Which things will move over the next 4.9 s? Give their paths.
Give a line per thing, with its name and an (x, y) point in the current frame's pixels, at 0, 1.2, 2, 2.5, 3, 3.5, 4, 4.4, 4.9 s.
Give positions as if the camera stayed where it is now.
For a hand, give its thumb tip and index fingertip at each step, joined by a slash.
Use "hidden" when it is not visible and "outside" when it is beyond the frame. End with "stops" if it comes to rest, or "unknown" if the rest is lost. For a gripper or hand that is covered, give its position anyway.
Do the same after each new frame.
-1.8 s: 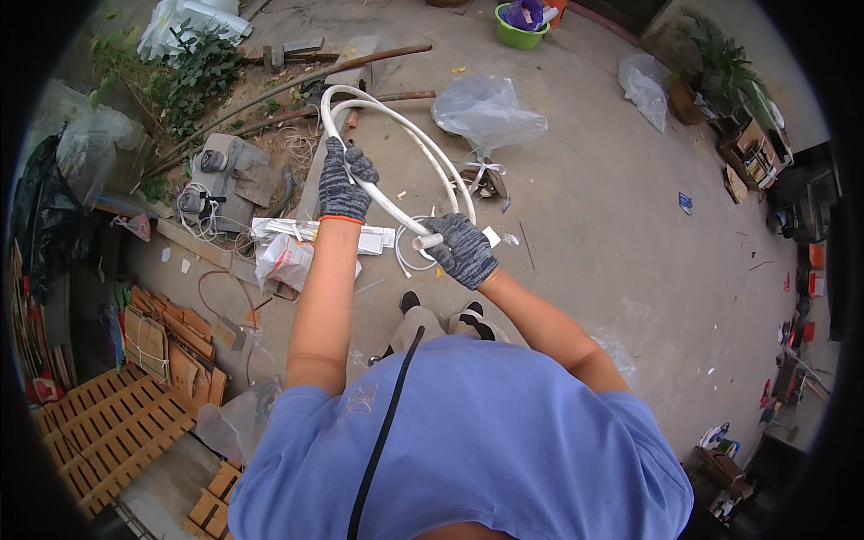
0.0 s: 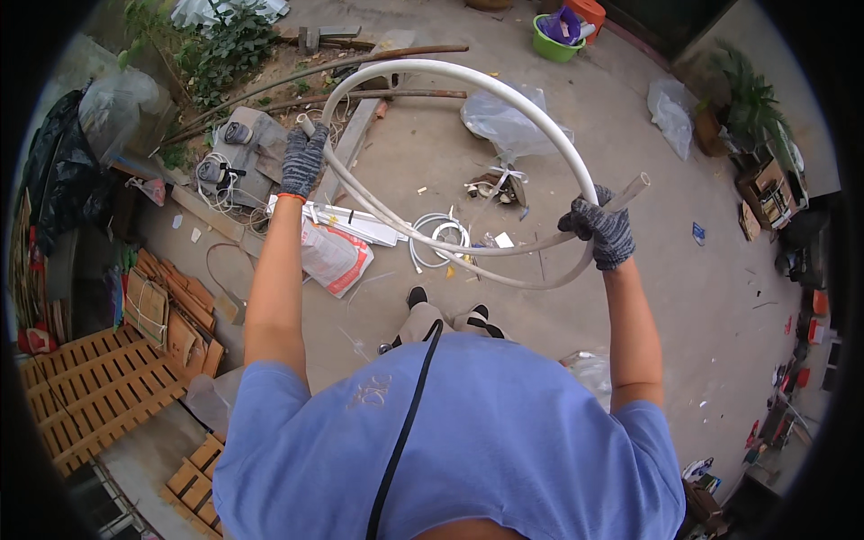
coiled white hose: (459, 173) (509, 148) (503, 148) (497, 128) (494, 203) (476, 247) (465, 262) (429, 263) (429, 284)
left hand: (325, 137)/(315, 133) (230, 68)/(232, 80) (305, 58)/(308, 62) (413, 187)/(395, 147) (430, 286)/(427, 274) (454, 314)/(449, 303) (457, 315)/(446, 310) (437, 305)/(427, 301) (445, 310)/(436, 304)
right hand: (575, 205)/(575, 202) (663, 196)/(675, 174) (621, 150)/(631, 133) (626, 137)/(632, 132) (591, 157)/(603, 164) (500, 301)/(496, 286) (507, 297)/(504, 288) (465, 263)/(462, 255) (455, 263)/(448, 260)

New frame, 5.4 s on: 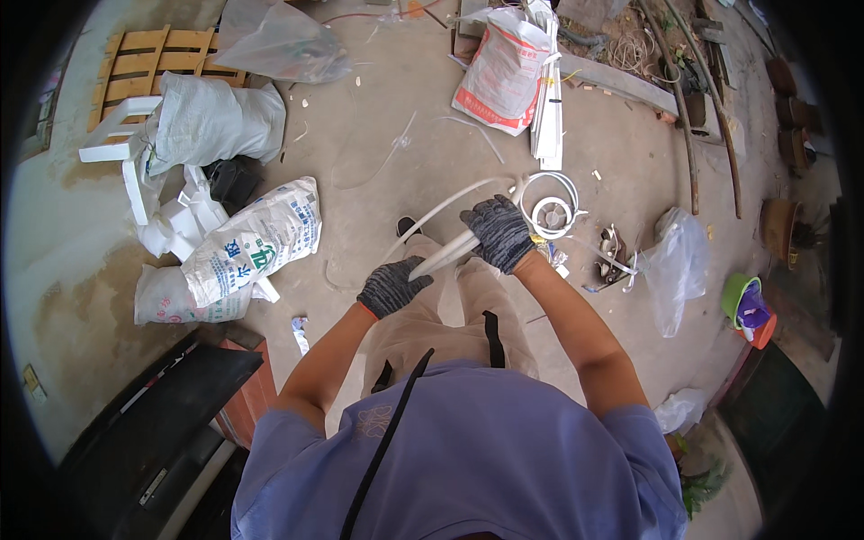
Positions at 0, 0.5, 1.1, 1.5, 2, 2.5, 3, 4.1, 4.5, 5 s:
coiled white hose: (435, 236) (352, 192) (335, 221) (337, 205) (325, 189) (323, 173) (333, 98) (326, 122) (345, 137) (383, 172)
white plastic tie strip: (458, 61) (458, 61) (458, 61) (458, 61) (458, 65) (436, 45) (377, 42) (333, 123) (327, 144) (350, 196)
left hand: (430, 281)/(421, 265) (331, 250)/(328, 248) (316, 267)/(312, 268) (324, 248)/(319, 248) (294, 213)/(291, 211) (292, 193)/(289, 201) (333, 131)/(326, 138) (335, 140)/(321, 101) (352, 153)/(338, 121) (346, 175)/(344, 163)
right hand: (475, 243)/(468, 214) (464, 185)/(474, 174) (454, 157)/(462, 148) (461, 109)/(467, 102) (468, 72)/(475, 68) (439, 46)/(438, 47) (397, 46)/(394, 48) (363, 102)/(379, 97) (328, 133)/(337, 123) (384, 130)/(386, 117)

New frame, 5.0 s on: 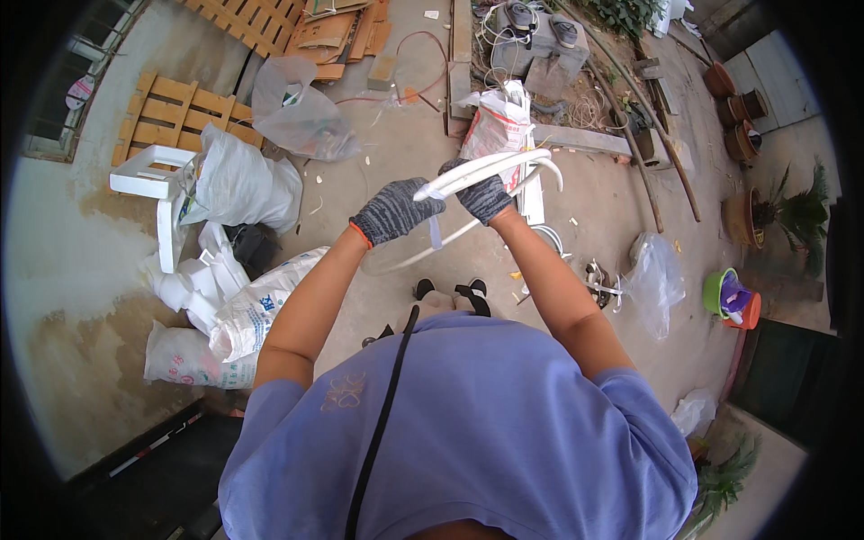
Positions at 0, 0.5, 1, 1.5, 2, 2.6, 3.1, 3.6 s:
coiled white hose: (462, 202) (496, 186) (448, 159) (447, 176) (448, 174) (531, 245) (467, 178) (445, 180)
white plastic tie strip: (433, 223) (463, 151) (459, 198) (448, 182) (482, 145) (466, 177) (447, 186) (467, 191)
left hand: (440, 203)/(430, 199) (472, 211)/(465, 204) (468, 232)/(460, 216) (470, 247)/(460, 235) (452, 192)/(436, 188) (473, 232)/(469, 235) (460, 219)/(457, 202) (451, 210)/(439, 198)
right hand: (449, 181)/(447, 173) (478, 169)/(478, 154) (477, 180)/(504, 164) (454, 185)/(451, 187) (481, 169)/(475, 167) (462, 195)/(444, 190) (493, 214)/(497, 185) (481, 168)/(479, 163)

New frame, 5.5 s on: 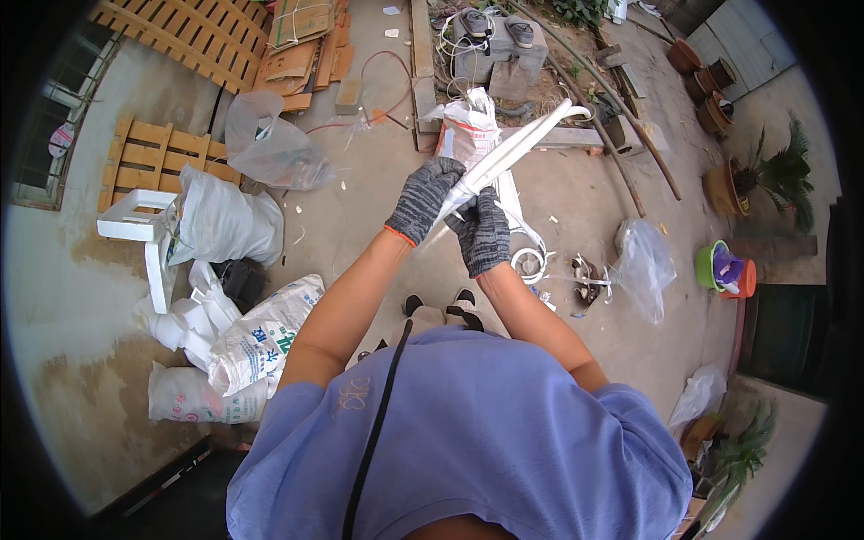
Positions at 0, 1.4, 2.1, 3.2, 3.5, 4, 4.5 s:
coiled white hose: (493, 165) (457, 210) (445, 218) (446, 222) (432, 218) (453, 227) (414, 206)
white plastic tie strip: (459, 196) (428, 154) (414, 156) (441, 141) (435, 157) (418, 228) (447, 224)
left hand: (456, 187)/(458, 173) (435, 180)/(439, 175) (418, 170)/(425, 154) (417, 180)/(419, 169) (431, 208)/(431, 193) (431, 191)/(430, 159) (419, 188)/(434, 174)
right hand: (478, 190)/(469, 188) (474, 199)/(476, 185) (429, 171)/(425, 180) (436, 183)/(428, 179) (434, 197)/(426, 186) (433, 187)/(428, 180) (445, 187)/(440, 182)

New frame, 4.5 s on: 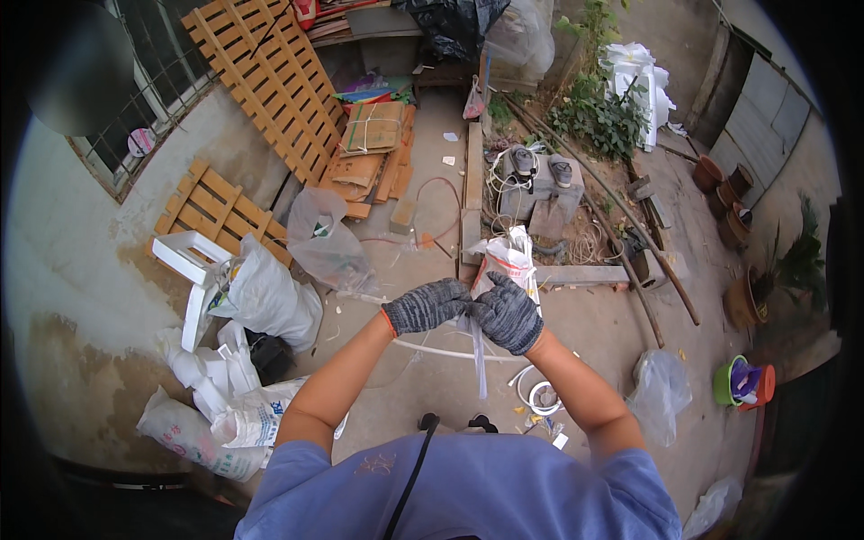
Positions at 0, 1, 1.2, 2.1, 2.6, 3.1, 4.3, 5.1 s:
coiled white hose: (452, 327) (459, 343) (464, 339) (482, 355) (486, 375) (470, 350) (473, 364) (468, 385)
white plastic tie strip: (477, 346) (497, 337) (497, 307) (470, 337) (459, 364) (483, 375) (493, 336) (510, 343)
left hand: (459, 313)/(472, 303) (442, 309)/(447, 300) (460, 324)/(464, 314) (461, 342)/(469, 335) (468, 348)/(468, 342) (481, 355)/(473, 340) (499, 348)/(494, 326) (503, 332)/(508, 322)
right hand: (479, 314)/(476, 310) (479, 335)/(486, 329) (490, 312)/(484, 314) (472, 342)/(471, 338) (477, 341)/(478, 339) (481, 342)/(488, 339) (508, 326)/(508, 321) (516, 333)/(516, 326)

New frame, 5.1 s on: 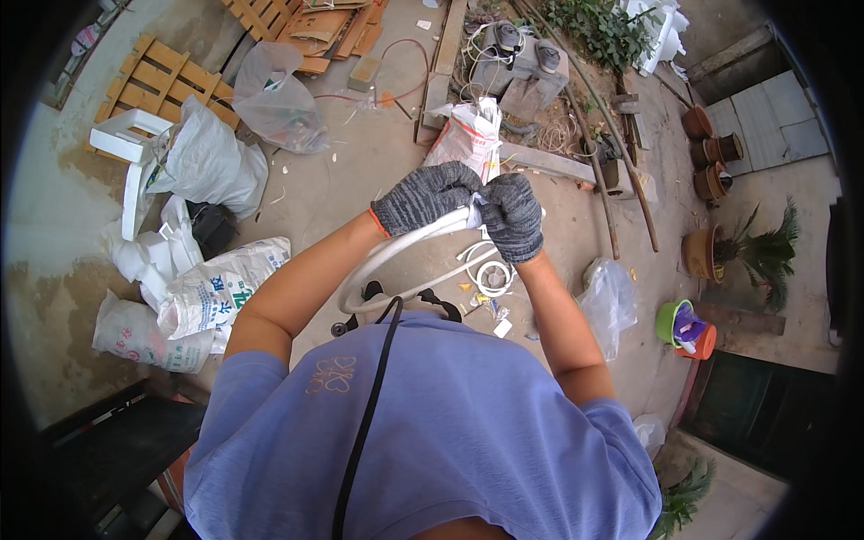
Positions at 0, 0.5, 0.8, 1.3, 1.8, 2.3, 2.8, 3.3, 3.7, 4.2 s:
coiled white hose: (421, 254) (395, 235) (422, 223) (448, 201) (413, 217) (438, 201) (422, 206) (399, 224) (404, 253) (425, 249)
white plastic tie strip: (475, 211) (471, 213) (467, 206) (431, 188) (436, 191) (450, 182) (441, 183) (438, 228) (454, 242) (467, 254)
left hand: (469, 196)/(475, 186) (466, 200)/(475, 189) (456, 191)/(468, 177) (424, 161)/(433, 147) (430, 170)/(434, 159) (426, 172)/(439, 158) (424, 169)/(431, 153) (427, 212)/(426, 207) (443, 234)/(446, 223) (456, 242)/(456, 232)
right hand: (483, 200)/(485, 191) (480, 206)/(485, 197) (480, 199)/(481, 190) (513, 179)/(516, 166) (447, 181)/(449, 173) (465, 181)/(464, 171) (469, 193)/(467, 184) (456, 236)/(459, 234) (454, 226)/(455, 229) (467, 240)/(469, 245)

